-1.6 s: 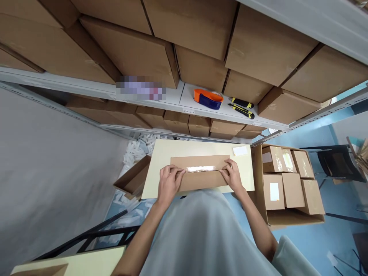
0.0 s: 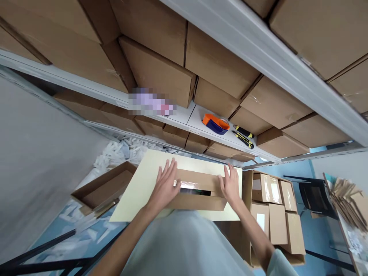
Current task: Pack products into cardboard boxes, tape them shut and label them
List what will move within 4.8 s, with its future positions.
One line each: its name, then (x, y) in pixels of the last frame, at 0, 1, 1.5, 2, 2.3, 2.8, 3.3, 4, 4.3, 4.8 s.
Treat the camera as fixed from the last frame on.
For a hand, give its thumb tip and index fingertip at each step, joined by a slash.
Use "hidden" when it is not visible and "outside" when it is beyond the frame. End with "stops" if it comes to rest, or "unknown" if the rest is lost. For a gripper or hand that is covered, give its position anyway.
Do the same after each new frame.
brown cardboard box with white label: (197, 190) (190, 198) (186, 192) (186, 192) (186, 192) (186, 192) (186, 192) (189, 191) (194, 191) (194, 190)
orange and blue tape dispenser: (216, 124) (199, 164) (185, 200) (182, 223) (186, 226) (212, 190) (206, 191) (202, 194) (204, 193) (249, 199)
left hand: (180, 176)/(178, 158) (188, 189)/(189, 184) (145, 223)/(157, 208) (158, 226)/(157, 227) (147, 218)/(149, 219) (156, 192)/(155, 197) (156, 189)/(154, 194) (162, 189)/(158, 185) (168, 186)/(167, 187) (168, 186)/(166, 187)
right hand: (219, 174)/(223, 163) (194, 181)/(192, 171) (176, 226)/(179, 213) (182, 249)/(191, 232) (191, 249)/(201, 239) (217, 202)/(224, 198) (208, 200)/(215, 198) (203, 203)/(211, 202) (204, 202)/(212, 202) (253, 206)/(256, 207)

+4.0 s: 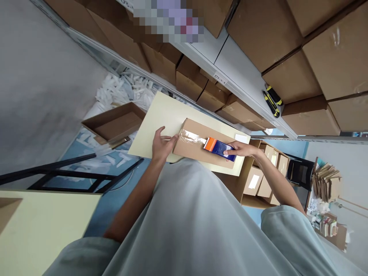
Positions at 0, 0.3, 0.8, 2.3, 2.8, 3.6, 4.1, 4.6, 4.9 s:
brown cardboard box with white label: (205, 143) (211, 144) (209, 144) (205, 144) (228, 152) (215, 145) (213, 145) (202, 129) (186, 137)
orange and blue tape dispenser: (220, 149) (222, 149) (263, 163) (248, 155) (252, 108) (246, 76) stops
left hand: (177, 135)/(172, 131) (185, 134)/(182, 135) (182, 134)/(180, 135) (184, 139)/(182, 141) (248, 125)/(256, 111) (183, 135)/(173, 124) (195, 137)/(186, 132) (170, 143)/(166, 139) (150, 153)/(152, 151)
right hand: (223, 156)/(226, 157) (224, 156)/(227, 158) (266, 170)/(266, 171) (247, 163)/(248, 162) (255, 121)/(258, 112) (235, 153)/(243, 146) (238, 152)/(231, 147) (224, 158)/(223, 157) (206, 168)/(203, 168)

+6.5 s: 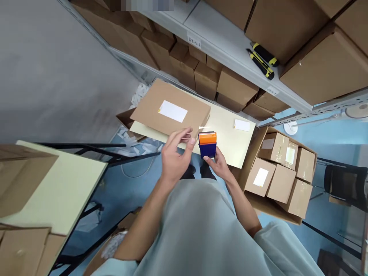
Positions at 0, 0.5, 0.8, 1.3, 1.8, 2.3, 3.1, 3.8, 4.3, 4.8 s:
brown cardboard box with white label: (171, 112) (171, 112) (171, 112) (171, 112) (171, 112) (171, 112) (170, 103) (167, 110) (166, 111) (160, 116)
orange and blue tape dispenser: (208, 144) (195, 185) (183, 209) (224, 196) (225, 150) (223, 149) (237, 147) (204, 135) (196, 145) (190, 154)
left hand: (193, 138)/(193, 130) (181, 189)/(184, 188) (161, 211)/(164, 208) (155, 200)/(157, 197) (173, 143)/(173, 142) (167, 137)/(166, 137) (181, 123)/(179, 127) (149, 125)/(149, 109) (179, 86)/(156, 77) (179, 97)/(165, 83)
right hand: (203, 155)/(204, 148) (200, 196)/(202, 189) (185, 217)/(191, 206) (223, 202)/(230, 200) (223, 157)/(228, 155) (220, 154)/(225, 152) (232, 147)/(237, 153) (209, 135)/(205, 138) (200, 146)/(198, 147) (199, 155)/(193, 154)

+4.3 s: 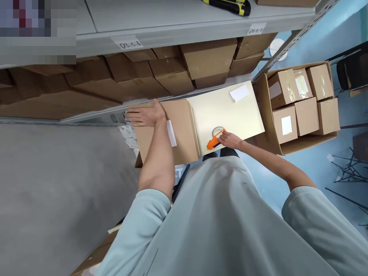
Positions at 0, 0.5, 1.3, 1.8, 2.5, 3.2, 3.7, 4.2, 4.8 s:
brown cardboard box with white label: (168, 133) (168, 141) (179, 136) (181, 131) (183, 130) (183, 134) (191, 145) (190, 128) (189, 126)
orange and blue tape dispenser: (216, 140) (217, 149) (218, 132) (236, 127) (222, 110) (216, 84) outside outside outside
left hand: (156, 100)/(129, 110) (166, 111)/(141, 108) (208, 129)/(199, 112) (213, 126)/(205, 117) (216, 135)/(215, 124) (221, 135)/(220, 122) (192, 55)/outside (202, 120)/(191, 110) (207, 124)/(196, 117)
right hand: (221, 138)/(219, 139) (225, 144)/(219, 147) (227, 129)/(220, 130) (245, 124)/(237, 126) (226, 114)/(227, 109) (213, 94)/(216, 89) outside (214, 84)/(209, 78) (213, 124)/(207, 126)

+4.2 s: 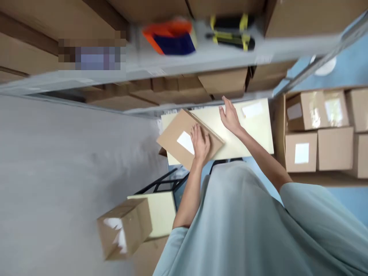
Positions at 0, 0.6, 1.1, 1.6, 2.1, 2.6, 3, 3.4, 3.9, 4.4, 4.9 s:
brown cardboard box with white label: (189, 140) (192, 137) (192, 139) (190, 144) (188, 132) (201, 135) (206, 130) (206, 135) (203, 132) (203, 131) (200, 130)
left hand: (206, 133)/(199, 123) (211, 136)/(204, 128) (212, 136)/(205, 128) (197, 124)/(191, 117) (156, 117)/(159, 116) (184, 135)/(184, 133) (173, 140)/(181, 135) (175, 143)/(183, 136) (184, 137)/(180, 134) (236, 123)/(232, 116) (249, 127)/(248, 122)
right hand: (220, 105)/(219, 97) (218, 137)/(215, 137) (216, 134)/(213, 135) unknown

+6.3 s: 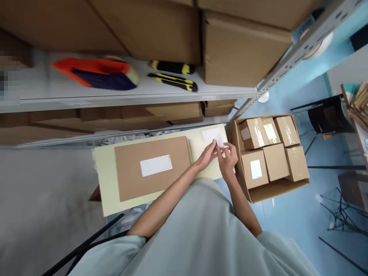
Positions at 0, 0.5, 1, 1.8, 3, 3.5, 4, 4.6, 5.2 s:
white adhesive label with yellow corner: (220, 141) (143, 194) (101, 207) (100, 202) (122, 197) (111, 202) (104, 219) (117, 197) (150, 186)
white label backing paper: hidden hidden hidden hidden (108, 185) (2, 211) hidden hidden hidden
left hand: (217, 140)/(221, 144) (133, 204)/(135, 202) (86, 239)/(114, 220) (71, 246)/(93, 232) (108, 210)/(110, 210) (13, 217)/(8, 222) unknown
right hand: (218, 148)/(217, 151) (144, 192)/(152, 187) (93, 212)/(136, 205) (87, 213)/(138, 204) (138, 196)/(142, 194) (120, 214)/(131, 211) (106, 232)/(123, 229) (129, 215)/(135, 216) (163, 181)/(168, 179)

